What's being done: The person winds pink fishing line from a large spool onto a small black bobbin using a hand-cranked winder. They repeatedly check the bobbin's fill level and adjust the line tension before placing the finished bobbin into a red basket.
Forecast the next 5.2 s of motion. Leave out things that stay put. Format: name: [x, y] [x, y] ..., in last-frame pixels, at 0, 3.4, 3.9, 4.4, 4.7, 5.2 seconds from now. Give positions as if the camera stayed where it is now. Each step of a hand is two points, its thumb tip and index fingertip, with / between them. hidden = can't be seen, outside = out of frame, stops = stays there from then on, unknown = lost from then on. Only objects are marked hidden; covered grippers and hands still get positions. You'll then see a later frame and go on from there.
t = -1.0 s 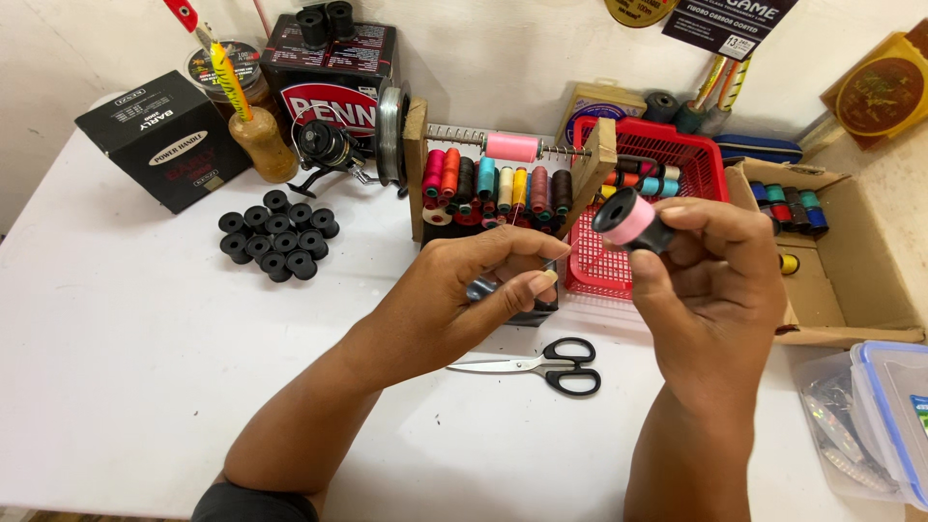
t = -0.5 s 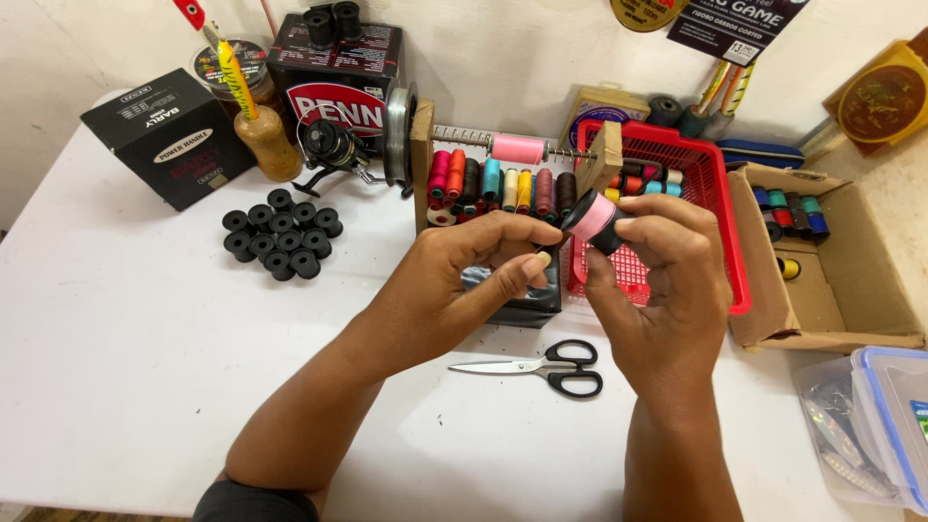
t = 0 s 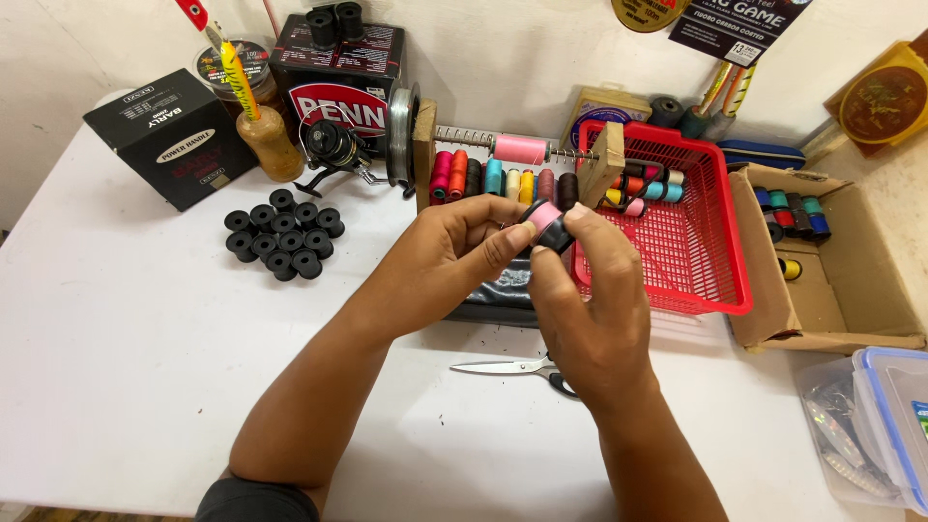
black bobbin with pink line: [545, 226] [483, 211] [484, 211] [471, 206] [475, 209] [481, 210]
left hand: [528, 233]/[544, 229] [468, 213]/[478, 202] [465, 214]/[479, 202] [452, 208]/[468, 195] [457, 209]/[470, 196] [465, 216]/[477, 197]

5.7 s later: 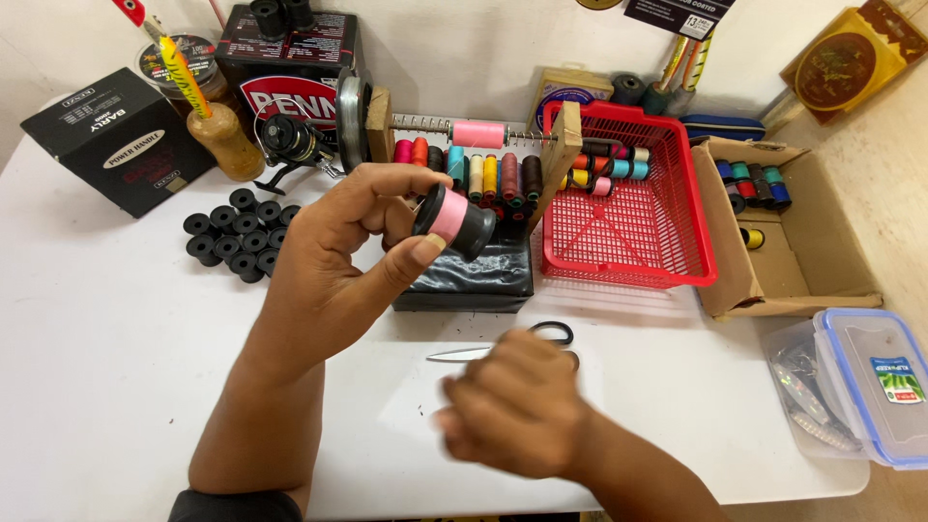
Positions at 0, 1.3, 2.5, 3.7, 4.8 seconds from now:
black bobbin with pink line: [454, 220] [571, 219] [616, 167] [647, 184] [549, 239]
left hand: [437, 237]/[441, 185] [493, 252]/[492, 215] [503, 331]/[497, 284] [487, 329]/[491, 321] [442, 235]/[441, 239]
right hand: [448, 413]/[458, 391] [583, 247]/[599, 202] [641, 180]/[630, 164] [666, 202]/[681, 181] [560, 258]/[560, 223]

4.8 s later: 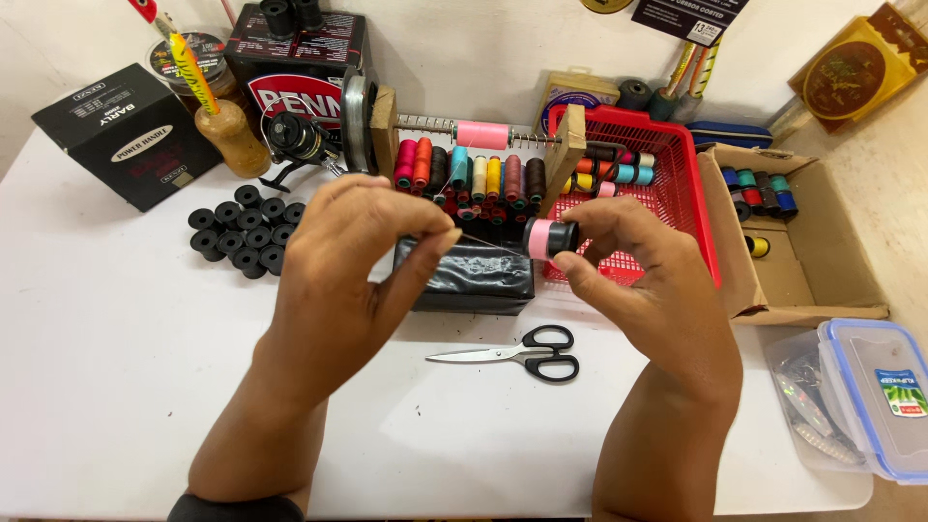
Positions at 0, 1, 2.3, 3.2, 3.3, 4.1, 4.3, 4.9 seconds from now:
black bobbin with pink line: [551, 239] [513, 287] [574, 197] [474, 198] [467, 196] [413, 174] [425, 178] [443, 200]
left hand: [443, 232]/[442, 236] [443, 203]/[439, 201] [502, 222]/[511, 224] [462, 194]/[459, 183] [453, 191]/[454, 179] [388, 166]/[402, 153] [405, 175]/[412, 156] [433, 199]/[429, 173]
right hand: [562, 259]/[563, 224] [528, 311]/[519, 267] [574, 234]/[613, 188] [474, 233]/[469, 221] [468, 238]/[463, 225] [674, 194]/[667, 189] [668, 182]/[661, 174] [643, 173]/[627, 161]

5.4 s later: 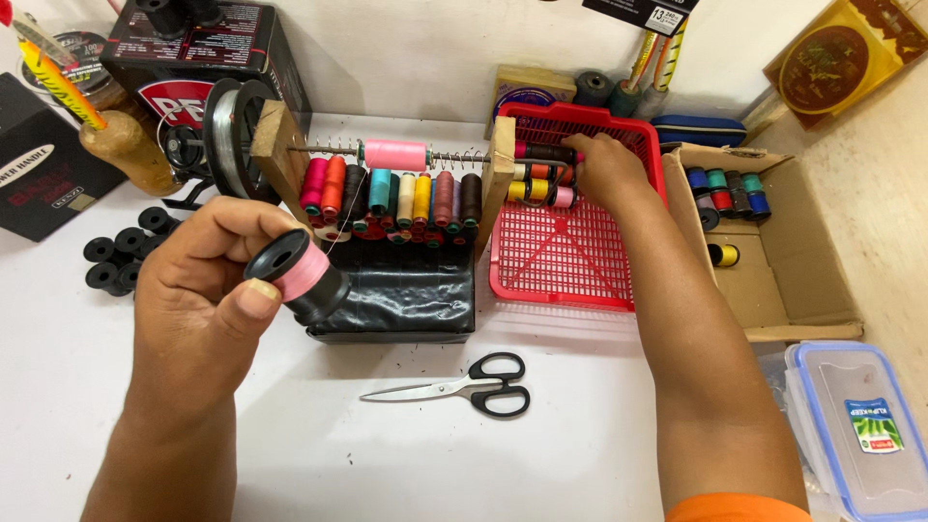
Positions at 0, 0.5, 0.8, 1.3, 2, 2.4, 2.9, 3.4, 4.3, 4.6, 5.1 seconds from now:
black bobbin with pink line: [299, 276] [396, 301] [513, 348] [503, 360] [501, 364] [501, 364] [504, 363] [505, 361] [507, 367] stops
left hand: [262, 289]/[292, 237] [391, 317]/[395, 274] [512, 375]/[515, 333] [504, 392]/[505, 343] [505, 397]/[505, 347] [505, 397]/[505, 351] [507, 395]/[508, 351] [507, 394]/[509, 350] [510, 399]/[512, 356] stops
right hand: [586, 164]/[565, 144] [597, 158]/[573, 146] [612, 162]/[588, 149] [608, 175]/[584, 156] [561, 178]/[538, 161] [584, 173]/[562, 162] [600, 175]/[595, 156] [591, 188]/[592, 164] [609, 184]/[606, 170] [607, 189]/[610, 168] [604, 213]/[583, 186]

